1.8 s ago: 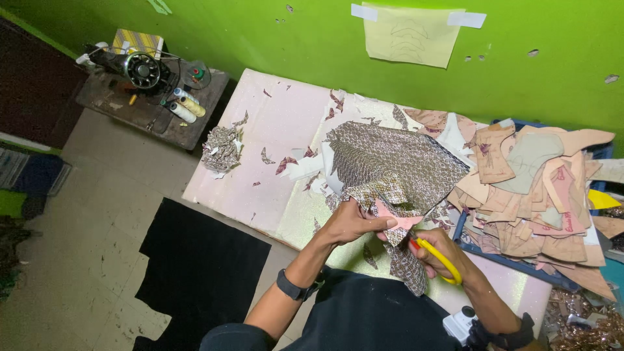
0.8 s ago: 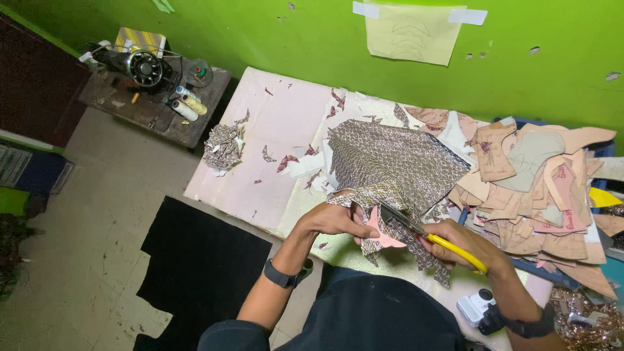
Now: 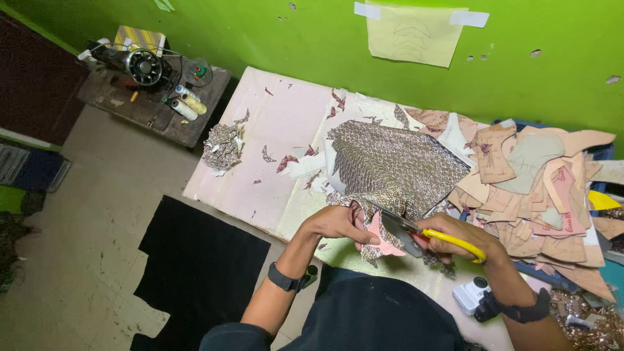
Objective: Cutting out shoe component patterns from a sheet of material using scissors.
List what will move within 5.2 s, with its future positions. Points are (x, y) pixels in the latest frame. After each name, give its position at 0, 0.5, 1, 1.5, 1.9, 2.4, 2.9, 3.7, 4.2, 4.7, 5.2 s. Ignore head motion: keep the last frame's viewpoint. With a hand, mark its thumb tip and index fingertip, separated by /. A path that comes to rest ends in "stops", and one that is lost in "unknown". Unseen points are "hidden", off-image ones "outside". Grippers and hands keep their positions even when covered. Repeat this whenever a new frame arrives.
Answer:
large scissors with yellow and red handles: (427, 233) (423, 233) (405, 211) (379, 184) (381, 183) (354, 172) (258, 183) (247, 163) (277, 135) (296, 125) (298, 109)
pink paper template with glittery fabric piece: (380, 241) (373, 247) (363, 227) (350, 225) (307, 200) (290, 198) (221, 190) (212, 172) (223, 144) (231, 135) (229, 118)
large glittery fabric sheet with white backing: (396, 168) (397, 167) (396, 166) (399, 177) (405, 182) stops
left hand: (373, 243)/(359, 240) (366, 251)/(356, 246) (357, 230)/(352, 227) (347, 230)/(361, 212) (307, 203)/(297, 196) (284, 203)/(279, 195) (214, 188)/(219, 188) (200, 169)/(212, 177) (211, 144)/(218, 140) (216, 132)/(227, 130) (214, 116)/(223, 117)
right hand: (434, 243)/(432, 248) (437, 247)/(438, 247) (407, 222)/(416, 227) (379, 189)/(386, 203) (363, 207)/(372, 201) (317, 190)/(328, 184) (235, 189)/(244, 188) (223, 174)/(233, 171) (244, 152)/(253, 143) (255, 141)/(266, 135) (255, 124)/(266, 118)

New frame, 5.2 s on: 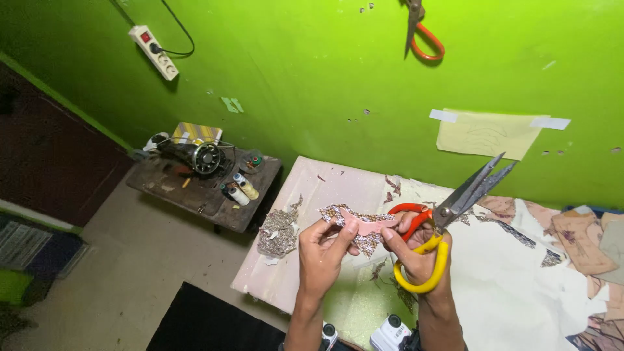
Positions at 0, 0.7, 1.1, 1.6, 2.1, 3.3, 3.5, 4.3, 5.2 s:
large scissors with yellow and red handles: (441, 220) (470, 214) (475, 221) (472, 215) (474, 218) (467, 219) (465, 217) (432, 279) (410, 288)
pink paper template with glittery fabric piece: (363, 225) (389, 212) (393, 215) (391, 210) (393, 215) (389, 217) (384, 215) (371, 226) (372, 231)
left hand: (353, 224)/(357, 224) (381, 209)/(385, 208) (382, 211)/(385, 209) (385, 206)/(385, 202) (386, 212)/(385, 203) (385, 218)/(376, 203) (379, 215)/(373, 200) (368, 227)/(366, 207) (368, 233)/(369, 212)
right hand: (388, 232)/(401, 227) (415, 221)/(429, 215) (417, 224)/(431, 218) (415, 219)/(432, 212) (416, 223)/(433, 217) (413, 224)/(429, 219) (412, 228)/(427, 223) (422, 283)/(429, 291) (399, 296)/(414, 303)

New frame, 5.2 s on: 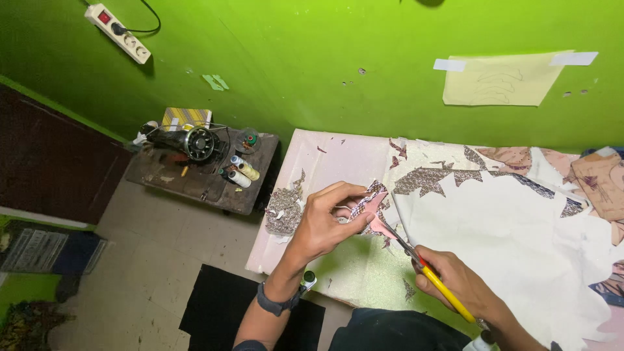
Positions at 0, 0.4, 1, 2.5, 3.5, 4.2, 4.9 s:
large scissors with yellow and red handles: (421, 263) (421, 262) (425, 263) (417, 253) (413, 248) (416, 233) (454, 207)
pink paper template with glittery fabric piece: (374, 212) (374, 212) (376, 214) (385, 221) (397, 223) (394, 224) (384, 218)
left hand: (369, 215)/(369, 191) (368, 216)/(365, 191) (370, 219)/(369, 194) (381, 223)/(368, 199) (392, 225)/(377, 208) (389, 226)/(375, 209) (383, 225)/(368, 198)
right hand: (410, 274)/(427, 277) (416, 275)/(429, 278) (415, 280)/(432, 273) (410, 271)/(419, 261) (407, 262)/(407, 261) (402, 242)/(396, 239) (406, 219)/(420, 211)

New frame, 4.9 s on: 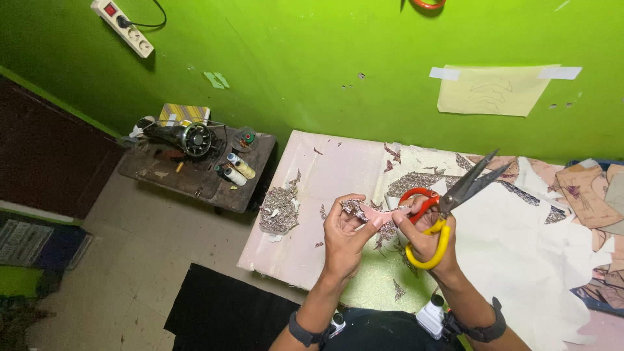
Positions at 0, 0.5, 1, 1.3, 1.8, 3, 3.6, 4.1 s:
large scissors with yellow and red handles: (445, 207) (417, 219) (407, 225) (416, 217) (407, 222) (406, 232) (401, 233) (424, 218)
pink paper template with glittery fabric piece: (378, 216) (383, 240) (381, 245) (380, 234) (381, 232) (366, 208) (363, 209) (377, 206)
left hand: (377, 222)/(363, 197) (373, 240)/(376, 229) (383, 246)/(379, 238) (379, 233)/(379, 224) (382, 239)/(381, 226) (371, 218)/(366, 203) (371, 216)/(366, 205) (361, 211)/(364, 205)
right hand: (399, 217)/(412, 210) (389, 231)/(397, 218) (383, 233)/(390, 223) (390, 231)/(402, 219) (382, 228)/(394, 209) (379, 235)/(394, 219) (379, 234)/(401, 230) (396, 224)/(410, 223)

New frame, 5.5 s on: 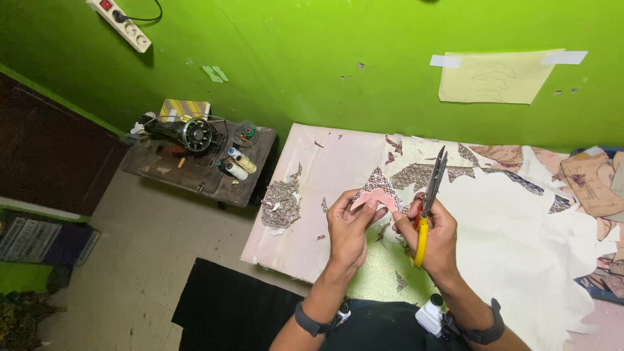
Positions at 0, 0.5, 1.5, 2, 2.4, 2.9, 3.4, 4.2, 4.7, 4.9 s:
large scissors with yellow and red handles: (426, 212) (430, 212) (403, 234) (387, 236) (386, 238) (387, 232) (388, 229) (408, 219) stops
pink paper template with glittery fabric piece: (377, 195) (378, 195) (337, 180) (328, 182) (334, 182) (340, 184) (337, 185) (317, 186) (315, 187) (320, 184)
left hand: (372, 201)/(370, 193) (373, 198)/(368, 201) (346, 187)/(333, 181) (335, 187)/(320, 185) (341, 188)/(328, 185) (347, 192)/(333, 189) (345, 191)/(333, 189) (325, 189)/(314, 189) (322, 191)/(313, 190) (328, 190)/(318, 188)
right hand: (396, 215)/(410, 216) (398, 212)/(417, 210) (393, 239)/(397, 241) (379, 240)/(380, 247) (377, 243)/(379, 247) (383, 237)/(383, 246) (379, 236)/(384, 244) (403, 253)/(402, 234) (407, 234)/(428, 228) (397, 238)/(402, 240)

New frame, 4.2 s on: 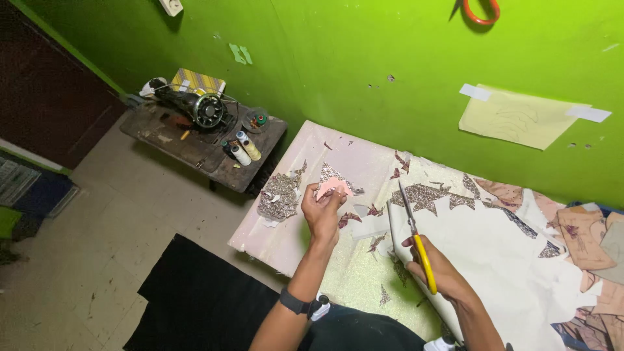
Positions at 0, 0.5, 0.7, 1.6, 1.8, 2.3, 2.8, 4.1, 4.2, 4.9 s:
large scissors with yellow and red handles: (415, 234) (413, 234) (416, 235) (394, 250) (396, 254) (395, 248) (393, 243) (404, 252) (404, 251) (402, 246)
pink paper template with glittery fabric piece: (333, 183) (331, 185) (339, 183) (347, 184) (344, 184) (352, 186) (360, 192) (368, 205) (367, 205) (375, 207)
left hand: (341, 188)/(329, 186) (338, 190)/(328, 187) (345, 190)/(335, 186) (355, 193)/(345, 186) (353, 191)/(342, 183) (360, 195)/(349, 187) (367, 201)/(357, 192) (371, 216)/(363, 201) (372, 216)/(365, 201) (379, 218)/(372, 203)
right hand: (405, 266)/(405, 248) (411, 249)/(432, 247) (403, 251)/(407, 254) (409, 261)/(390, 277) (411, 263)/(392, 280) (412, 258)/(392, 275) (404, 259)/(396, 268) (412, 273)/(412, 273) (411, 273)/(410, 272) (408, 270)/(402, 269)

